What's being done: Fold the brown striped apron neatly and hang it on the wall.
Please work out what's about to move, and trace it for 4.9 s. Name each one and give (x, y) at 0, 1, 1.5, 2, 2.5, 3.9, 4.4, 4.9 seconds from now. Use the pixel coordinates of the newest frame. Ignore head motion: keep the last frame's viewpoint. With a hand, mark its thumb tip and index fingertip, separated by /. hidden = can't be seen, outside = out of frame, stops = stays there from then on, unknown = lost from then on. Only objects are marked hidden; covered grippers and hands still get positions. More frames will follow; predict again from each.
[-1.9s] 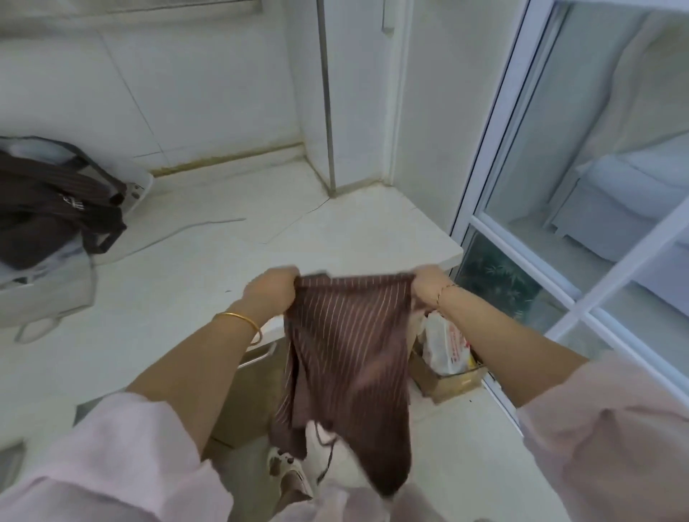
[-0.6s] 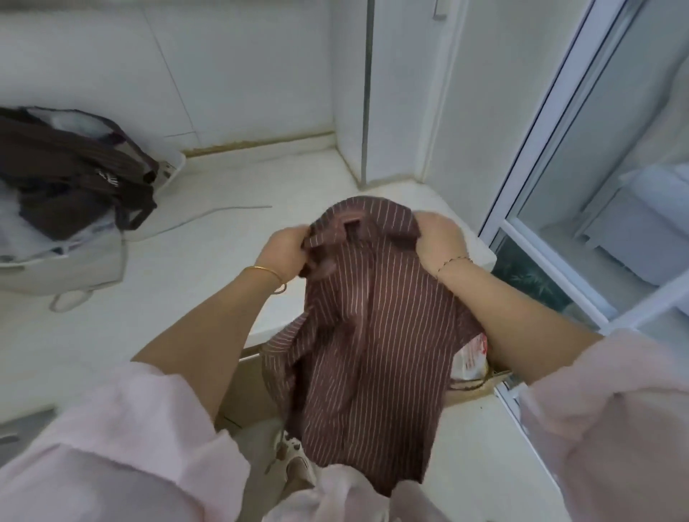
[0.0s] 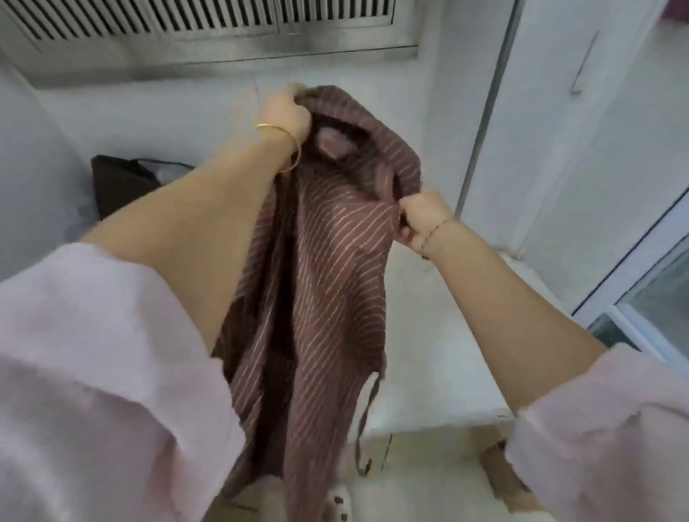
brown striped apron: (318, 291) (334, 336) (336, 322) (332, 309) (326, 310) (318, 306) (320, 306) (327, 308)
left hand: (322, 140)/(303, 118) (320, 306)/(328, 284) (315, 238)/(311, 237) (314, 251)/(312, 242) (283, 252)/(298, 233) (255, 232)/(255, 222) (297, 238)/(298, 220) (360, 267)/(361, 259)
right hand: (402, 211)/(391, 195) (386, 288)/(390, 294) (372, 265)/(372, 266) (346, 253)/(341, 239) (345, 256)/(337, 239) (323, 267)/(326, 249) (330, 255)/(328, 243) (353, 294)/(363, 294)

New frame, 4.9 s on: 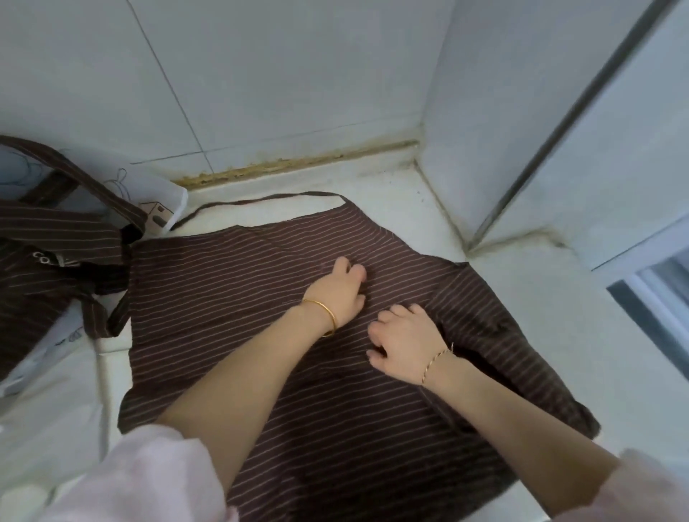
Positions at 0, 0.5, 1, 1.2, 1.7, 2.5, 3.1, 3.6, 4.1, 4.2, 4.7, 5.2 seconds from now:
brown striped apron: (323, 371) (345, 365) (370, 379) (376, 372) (374, 406) (368, 391) (411, 422) (400, 427) (333, 330) (321, 322) (317, 358) (322, 346)
left hand: (362, 294)/(360, 275) (431, 336)/(418, 307) (423, 365)/(414, 343) (416, 391)/(413, 362) outside/(382, 507) (365, 455)/(377, 438) (401, 424)/(363, 399) outside/(278, 512) (179, 307)/(182, 293) (197, 295)/(194, 279) (223, 326)/(235, 317) (192, 282)/(193, 285)
right hand: (363, 349)/(374, 341) (509, 336)/(500, 309) (519, 380)/(510, 351) (536, 372)/(520, 338) (439, 474)/(419, 445) (450, 502)/(435, 495) (428, 377)/(425, 348) (508, 440)/(463, 398) (414, 220)/(395, 219) (381, 224)/(368, 219) (376, 275)/(373, 281) (353, 234)/(351, 232)

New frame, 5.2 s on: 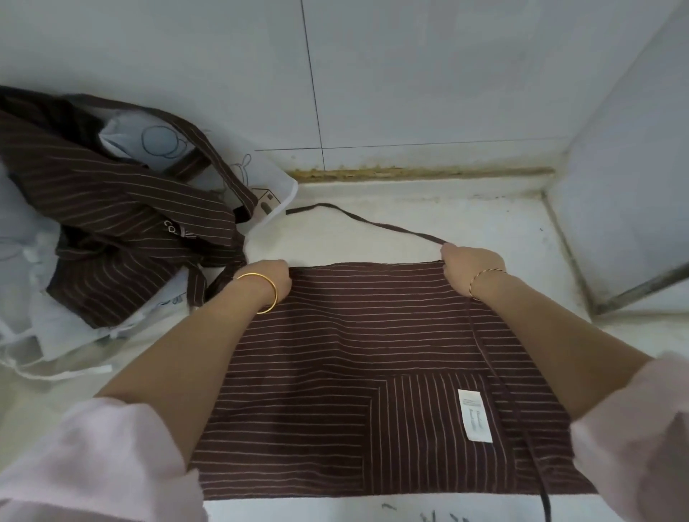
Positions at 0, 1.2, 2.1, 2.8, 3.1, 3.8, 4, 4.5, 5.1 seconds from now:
brown striped apron: (393, 371) (382, 368) (422, 378) (424, 374) (421, 373) (418, 369) (408, 372) (407, 368) (410, 361)
left hand: (281, 274)/(280, 275) (304, 311)/(291, 278) (417, 340)/(423, 283) (397, 274)/(379, 269) (394, 272)/(386, 265) (373, 267)/(369, 260) (388, 305)/(380, 296) (313, 282)/(300, 251) (592, 396)/(585, 366)
right hand: (452, 260)/(449, 257) (382, 329)/(387, 298) (578, 175)/(516, 187) (458, 269)/(468, 273) (464, 257)/(467, 274) (469, 259)/(483, 246) (410, 311)/(413, 297) (407, 310)/(413, 282) (667, 437)/(656, 412)

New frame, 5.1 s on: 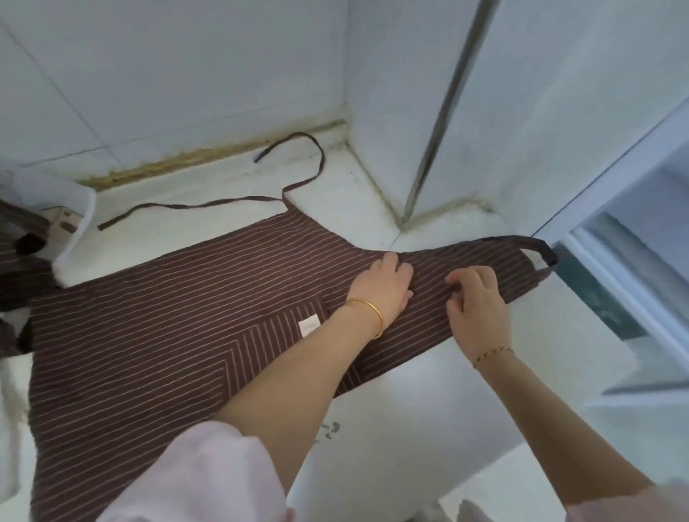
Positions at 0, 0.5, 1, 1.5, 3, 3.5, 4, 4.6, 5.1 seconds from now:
brown striped apron: (269, 317) (293, 308) (342, 299) (345, 309) (330, 295) (326, 300) (390, 292) (320, 308) (311, 310)
left hand: (411, 286)/(404, 267) (491, 278)/(471, 239) (477, 290)/(465, 254) (479, 299)/(478, 249) (505, 250)/(495, 229) (508, 258)/(504, 233) (477, 209)/(477, 220) (441, 288)/(430, 282) (416, 280)/(417, 276)
right hand: (458, 293)/(450, 279) (548, 256)/(559, 249) (582, 196)/(585, 192) (625, 173)/(587, 182) (533, 237)/(543, 231) (535, 221)/(542, 220) (560, 185)/(567, 158) (475, 268)/(454, 249) (444, 263)/(437, 251)

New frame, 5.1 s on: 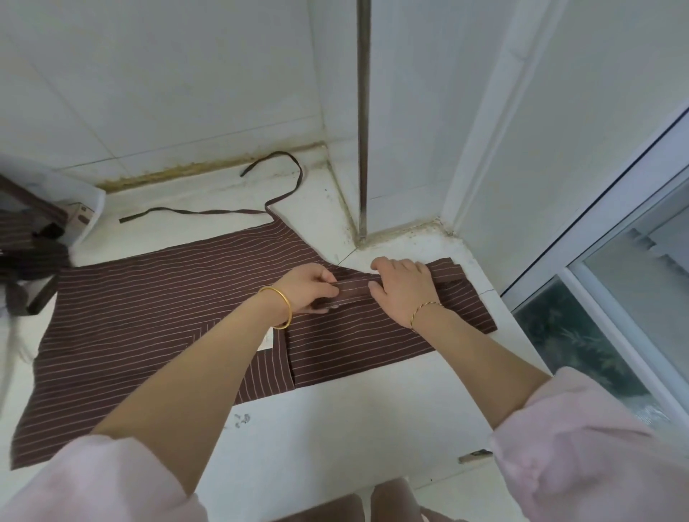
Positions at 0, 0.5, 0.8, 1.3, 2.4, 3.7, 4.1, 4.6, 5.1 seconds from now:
brown striped apron: (231, 307) (237, 309) (232, 310) (254, 314) (227, 301) (277, 308) (249, 299) (257, 306) (251, 311)
left hand: (339, 291)/(337, 287) (312, 290)/(316, 281) (339, 297)/(345, 294) (204, 273)/(210, 255) (128, 261)/(140, 248) (257, 336)/(270, 288) (272, 319)/(268, 302) (268, 350)/(267, 340) (155, 313)/(162, 303)
right hand: (372, 278)/(373, 267) (430, 280)/(419, 270) (395, 283)/(400, 278) (295, 255)/(294, 249) (267, 238)/(253, 226) (350, 372)/(353, 361) (335, 384)/(347, 373) (299, 325)/(306, 303) (233, 347)/(240, 303)

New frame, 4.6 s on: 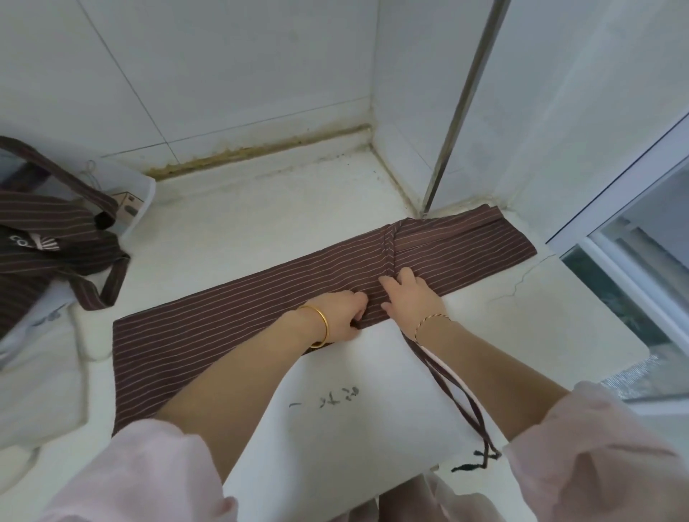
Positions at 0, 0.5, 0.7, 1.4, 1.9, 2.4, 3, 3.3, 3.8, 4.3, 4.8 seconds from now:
brown striped apron: (339, 285) (331, 291) (342, 287) (338, 291) (287, 305) (334, 301) (338, 357) (332, 358) (337, 348) (336, 313) (335, 309)
left hand: (358, 326)/(356, 317) (233, 300)/(235, 290) (172, 330)/(152, 315) (154, 329)/(160, 334) (299, 210)/(288, 220) (295, 273)/(293, 256) (289, 326)/(262, 329) (317, 266)/(311, 243) (309, 245)/(303, 241) (301, 231)/(307, 227) (297, 290)/(307, 282)
right hand: (383, 300)/(384, 279) (321, 327)/(318, 284) (296, 336)/(280, 290) (321, 339)/(320, 270) (294, 296)/(279, 296) (414, 273)/(417, 279) (353, 261)/(348, 255) (342, 258)/(342, 262) (345, 241)/(347, 241) (347, 265)/(339, 252) (377, 292)/(354, 284)

